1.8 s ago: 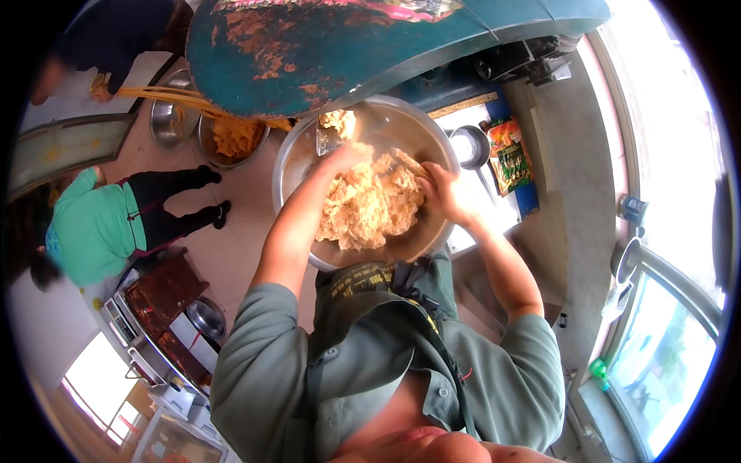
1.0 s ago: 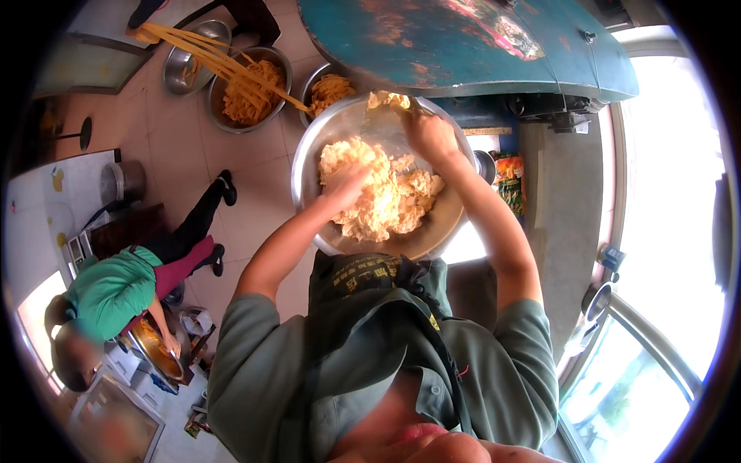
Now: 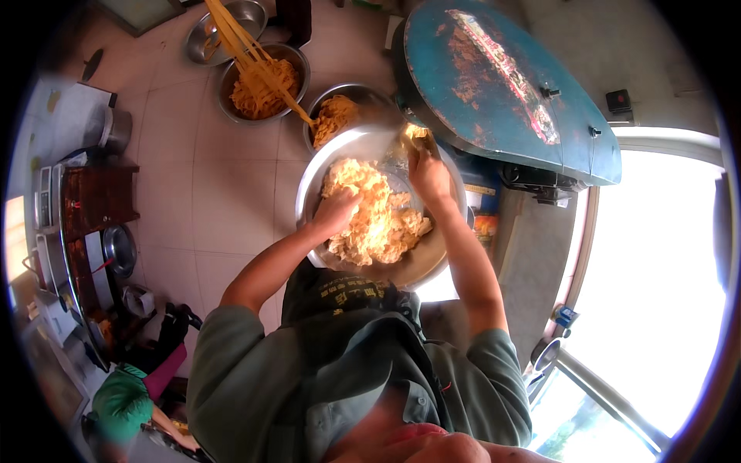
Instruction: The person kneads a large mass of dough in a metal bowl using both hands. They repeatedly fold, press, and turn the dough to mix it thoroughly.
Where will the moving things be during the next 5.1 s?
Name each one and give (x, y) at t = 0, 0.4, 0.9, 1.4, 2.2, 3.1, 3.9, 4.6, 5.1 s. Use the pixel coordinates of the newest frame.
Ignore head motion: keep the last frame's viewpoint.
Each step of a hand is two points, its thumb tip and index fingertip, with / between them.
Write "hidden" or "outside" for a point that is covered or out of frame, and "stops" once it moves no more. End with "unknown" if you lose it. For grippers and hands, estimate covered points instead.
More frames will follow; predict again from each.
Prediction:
large mass of yellow dough: (370, 218) (366, 213) (366, 215) (366, 216) (375, 217) (379, 223) (374, 217) (384, 210) (386, 204)
short wooden stick: (426, 147) (426, 142) (428, 146) (426, 144) (423, 141) (432, 151) (432, 209) (412, 222) (429, 215)
left hand: (349, 212)/(359, 199) (352, 224)/(350, 227) (340, 227)/(353, 223) (361, 223)/(380, 205) (376, 224)/(381, 207) (412, 171)/(407, 153) (367, 236)/(383, 214) (355, 202)/(358, 181) (353, 223)/(368, 201)
right hand: (417, 152)/(417, 147) (424, 152)/(427, 140) (422, 154)/(429, 149) (420, 144)/(426, 144) (414, 144)/(418, 138) (437, 163)/(436, 160) (436, 226)/(442, 218) (410, 224)/(403, 215) (433, 224)/(435, 226)

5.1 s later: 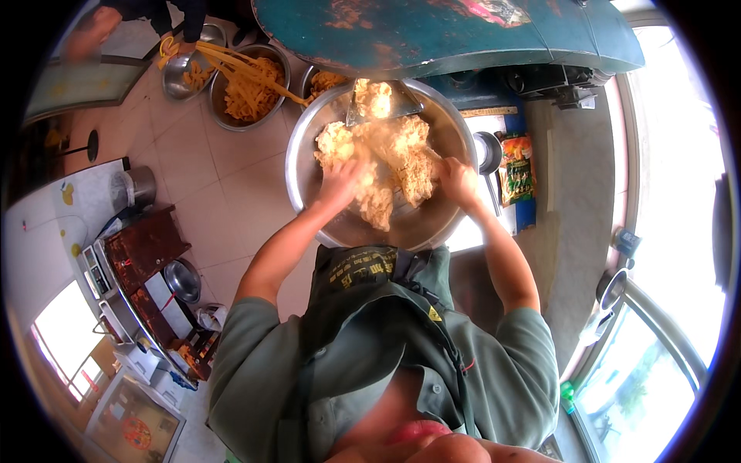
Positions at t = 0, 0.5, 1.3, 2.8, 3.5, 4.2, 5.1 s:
short wooden stick: (433, 156) (441, 169) (389, 83) (399, 91) (391, 85) (394, 80) (402, 86)
left hand: (360, 189)/(366, 163) (350, 151)/(345, 143) (367, 156)/(357, 140) (353, 202)/(355, 194) (357, 190)/(358, 187) (360, 197)/(359, 174) (378, 133)/(389, 106)
right hand: (440, 165)/(445, 167) (449, 183)/(454, 177) (394, 95)/(394, 84) (385, 92)/(384, 81) (378, 96)/(387, 87) (379, 90)/(391, 91) (404, 103)/(408, 96)

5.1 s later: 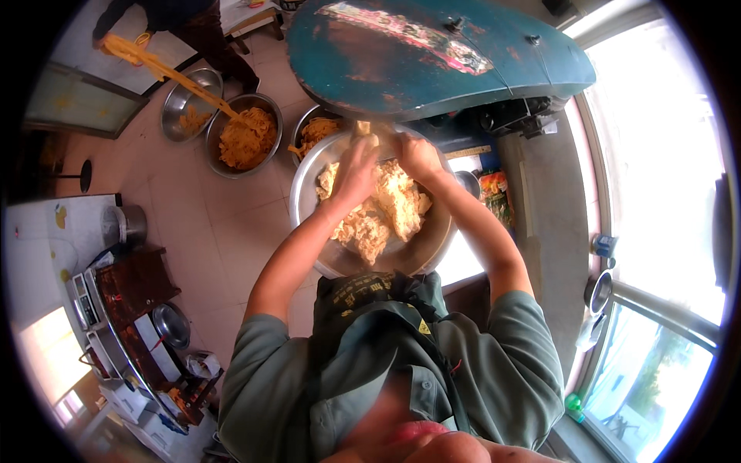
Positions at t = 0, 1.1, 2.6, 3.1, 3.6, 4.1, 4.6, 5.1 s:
short wooden stick: (394, 132) (389, 156) (385, 132) (382, 131) (388, 130) (383, 128) (352, 218) (373, 213)
left hand: (373, 174)/(383, 150) (369, 213)/(367, 193) (337, 206)/(339, 191) (341, 217)/(340, 205) (338, 228)/(340, 223) (347, 230)/(351, 217) (338, 238)/(340, 214) (355, 219)/(346, 205)
right hand: (396, 146)/(398, 140) (388, 159)/(393, 161) (379, 137)/(389, 136) (373, 139)/(383, 139) (379, 138)/(392, 142) (371, 136)/(382, 137) (364, 222)/(362, 217) (387, 223)/(376, 209)

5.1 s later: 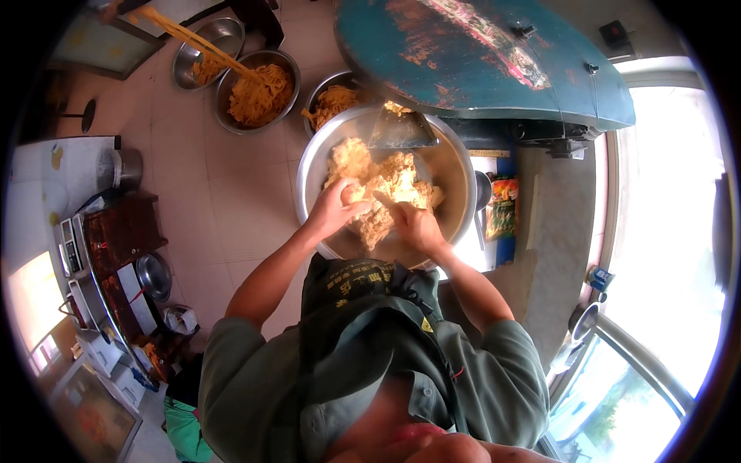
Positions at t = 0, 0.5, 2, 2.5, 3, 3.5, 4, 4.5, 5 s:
short wooden stick: (386, 200) (433, 138) (416, 119) stops
left hand: (367, 203)/(359, 187) (381, 157)/(383, 133) (369, 204)/(367, 194) (350, 200)/(347, 181) (347, 202)/(355, 196) (353, 215)/(360, 197) (353, 209)/(361, 195) (362, 211)/(361, 206) (352, 198)/(368, 196)
right hand: (398, 214)/(389, 197) (437, 147)/(431, 128) (414, 124)/(419, 124) (415, 122)/(424, 124) (413, 124)/(417, 110) (408, 122)/(415, 118) (404, 122)/(412, 121) (407, 124)/(412, 117) (410, 120)/(410, 107)

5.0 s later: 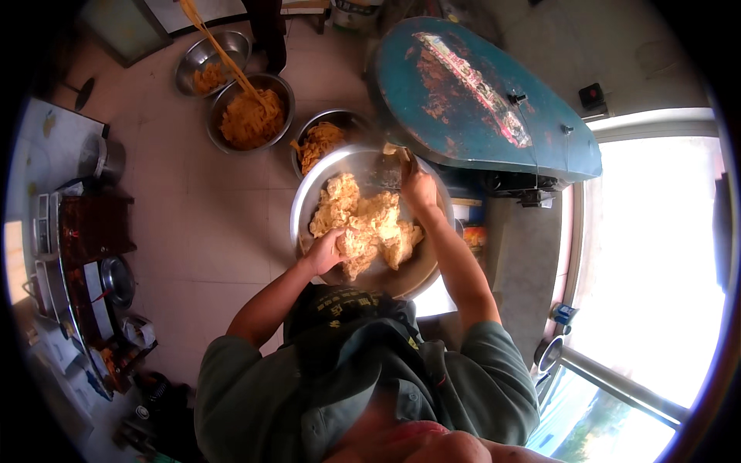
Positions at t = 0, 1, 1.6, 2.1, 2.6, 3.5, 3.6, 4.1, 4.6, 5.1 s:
large mass of yellow dough: (364, 226) (382, 230) (369, 229) (367, 225) stops
short wooden stick: (410, 161) (422, 173) (419, 174) (410, 170) (412, 169) (410, 166) (413, 166) (409, 158) stops
left hand: (341, 230)/(355, 230) (389, 194)/(397, 177) (358, 238)/(364, 223) (347, 248)/(349, 236) (346, 200)/(341, 178) (329, 216)/(336, 203) (329, 220)/(336, 211) (338, 221)/(337, 222) (337, 235)/(339, 226) (343, 241)/(344, 238)
right hand: (404, 164)/(405, 152) (428, 184)/(424, 176) (415, 191)/(407, 175) (413, 179)/(404, 166) (409, 170)/(408, 172) (402, 163)/(406, 166) (411, 167)/(410, 164) (405, 162)/(411, 164) (395, 167)/(399, 161) (398, 167)/(404, 171)

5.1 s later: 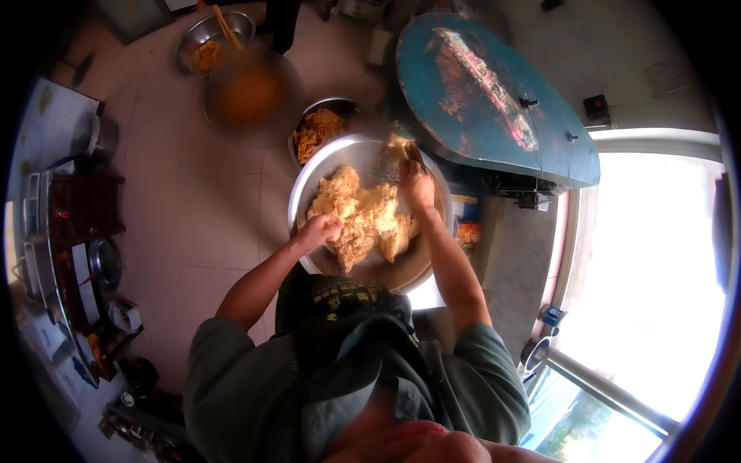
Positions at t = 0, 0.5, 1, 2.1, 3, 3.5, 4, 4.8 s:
large mass of yellow dough: (361, 218) (363, 219) (365, 216) (377, 225) (383, 224) (375, 215) (373, 218) (367, 216)
short wooden stick: (413, 155) (412, 152) (415, 155) (421, 164) (388, 243) (406, 212) (387, 218) (416, 175)
left hand: (341, 230)/(342, 228) (342, 242)/(342, 217) (349, 249)/(353, 222) (393, 174)/(398, 150) (359, 221)/(369, 205) (357, 209)/(362, 195) (358, 217)/(356, 202) (339, 214)/(347, 195)
right hand: (403, 160)/(408, 165) (401, 154)/(408, 157) (412, 158)/(414, 153) (424, 176)/(427, 178) (391, 253)/(395, 252) (402, 212)/(407, 217) (385, 220)/(388, 216) (421, 188)/(420, 172)

